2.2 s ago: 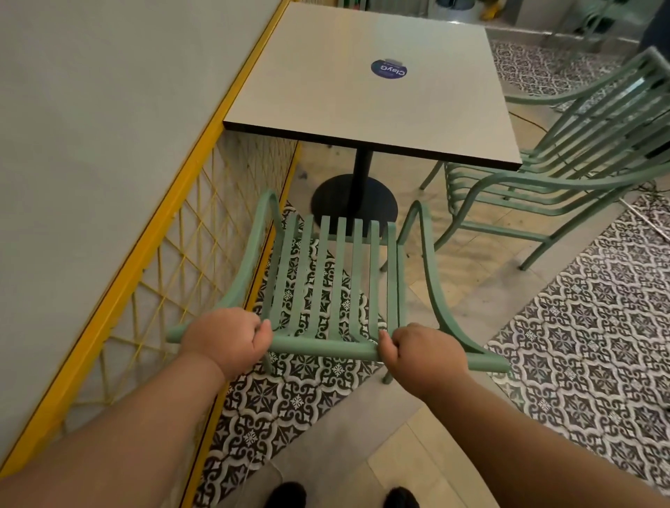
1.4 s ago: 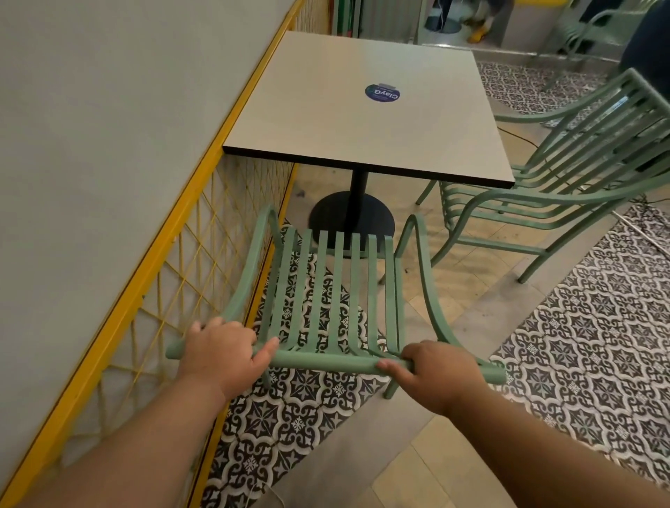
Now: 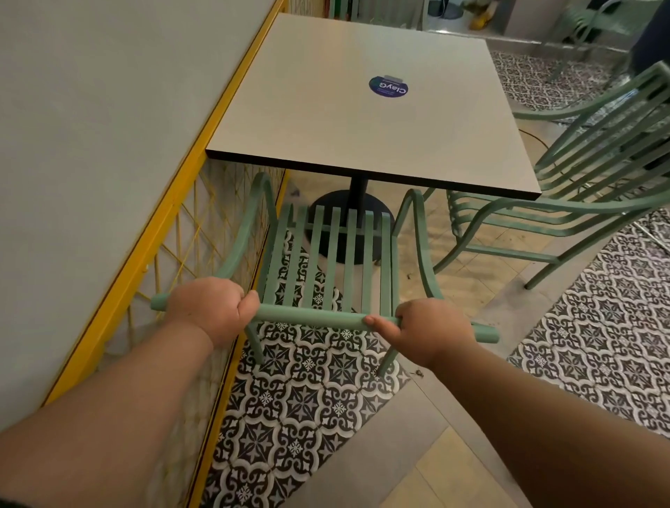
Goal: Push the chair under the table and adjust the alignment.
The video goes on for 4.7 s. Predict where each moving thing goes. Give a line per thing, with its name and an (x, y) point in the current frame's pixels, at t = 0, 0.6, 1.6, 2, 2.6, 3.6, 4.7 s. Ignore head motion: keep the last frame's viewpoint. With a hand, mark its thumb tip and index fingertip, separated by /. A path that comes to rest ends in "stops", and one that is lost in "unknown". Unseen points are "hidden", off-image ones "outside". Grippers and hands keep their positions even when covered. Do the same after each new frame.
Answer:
green slatted metal armchair: (327, 278) (328, 273) (542, 197) stops
left hand: (252, 283)/(230, 312) (251, 283)/(241, 297) (645, 313)/(618, 281) outside/(666, 200) outside outside outside
right hand: (362, 319)/(406, 337) (368, 310)/(396, 329) outside outside outside outside outside

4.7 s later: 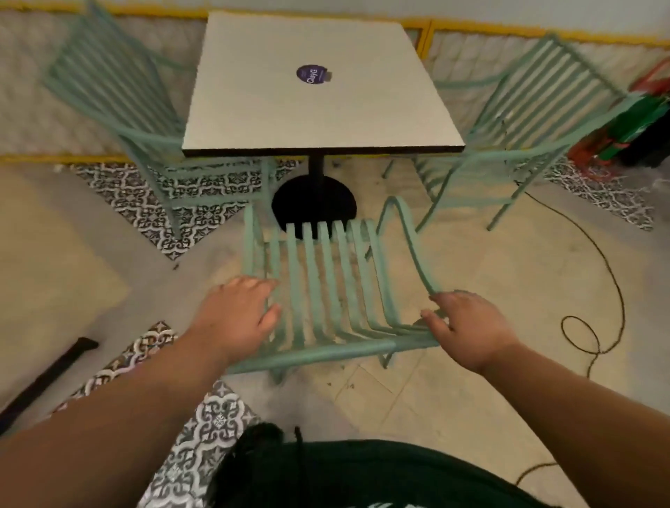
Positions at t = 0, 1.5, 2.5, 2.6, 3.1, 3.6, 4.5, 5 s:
green slatted metal armchair: (330, 299) (331, 264) (325, 237) (326, 236) (324, 227) (299, 217) stops
left hand: (277, 303)/(273, 282) (304, 270)/(277, 291) (300, 220)/(277, 241) (300, 220)/(276, 242) (298, 214)/(276, 238) (314, 242)/(296, 229) (548, 183)/(527, 171) (583, 115)/(555, 116)
right hand: (424, 311)/(432, 304) (409, 260)/(429, 278) (397, 213)/(415, 231) (397, 212)/(414, 230) (398, 203)/(410, 222) (462, 248)/(468, 229) outside outside

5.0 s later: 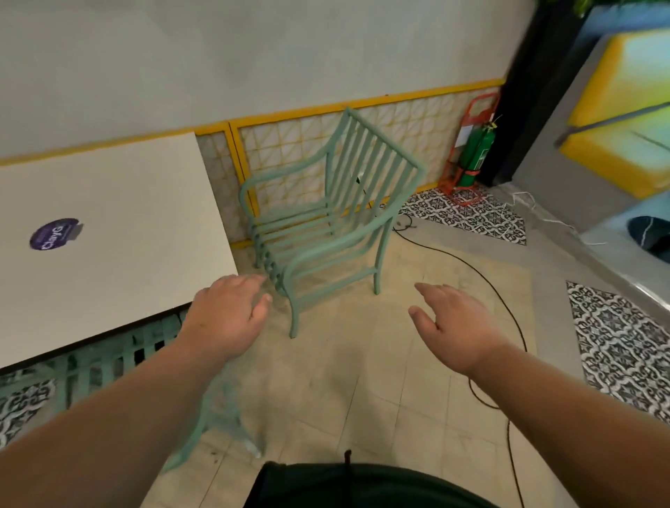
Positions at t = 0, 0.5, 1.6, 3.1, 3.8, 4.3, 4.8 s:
left hand: (265, 295)/(261, 281) (325, 209)/(313, 202) (372, 125)/(355, 125) (399, 109)/(375, 130) (392, 142)/(380, 154) (390, 148)/(384, 169) (386, 143)/(393, 166)
right hand: (414, 307)/(418, 284) (444, 194)/(441, 179) (445, 90)/(435, 83) (386, 80)/(372, 79) (359, 109)/(345, 113) (361, 125)/(355, 134) (353, 131)/(357, 129)

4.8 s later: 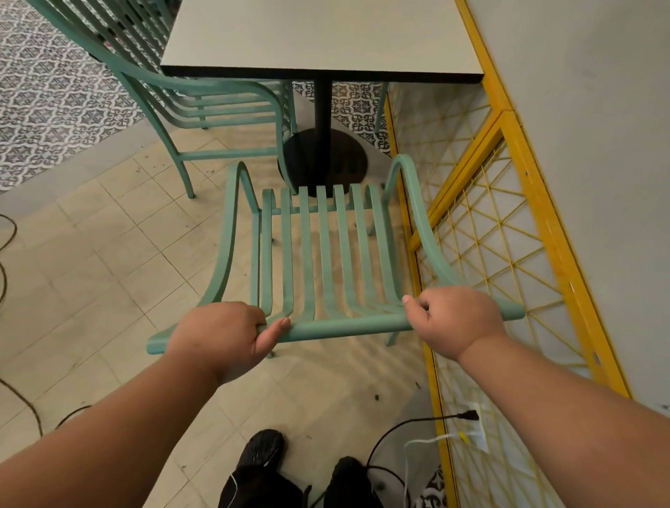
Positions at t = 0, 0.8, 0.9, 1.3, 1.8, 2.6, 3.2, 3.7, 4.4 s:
green slatted metal armchair: (330, 272) (327, 235) (326, 236) (325, 236) (326, 237) (340, 220) (341, 196) (340, 191) (339, 187)
left hand: (290, 318)/(256, 336) (286, 254)/(249, 276) (285, 254)/(249, 275) (286, 253)/(256, 276) (274, 252)/(245, 270) (299, 219)/(264, 247) (306, 177)/(274, 203) (308, 168)/(277, 196) (309, 160)/(282, 192)
right hand: (408, 293)/(436, 322) (395, 237)/(415, 266) (394, 237)/(414, 266) (385, 236)/(413, 264) (370, 241)/(394, 262) (394, 214)/(424, 241) (396, 177)/(421, 202) (394, 165)/(420, 191) (402, 158)/(415, 175)

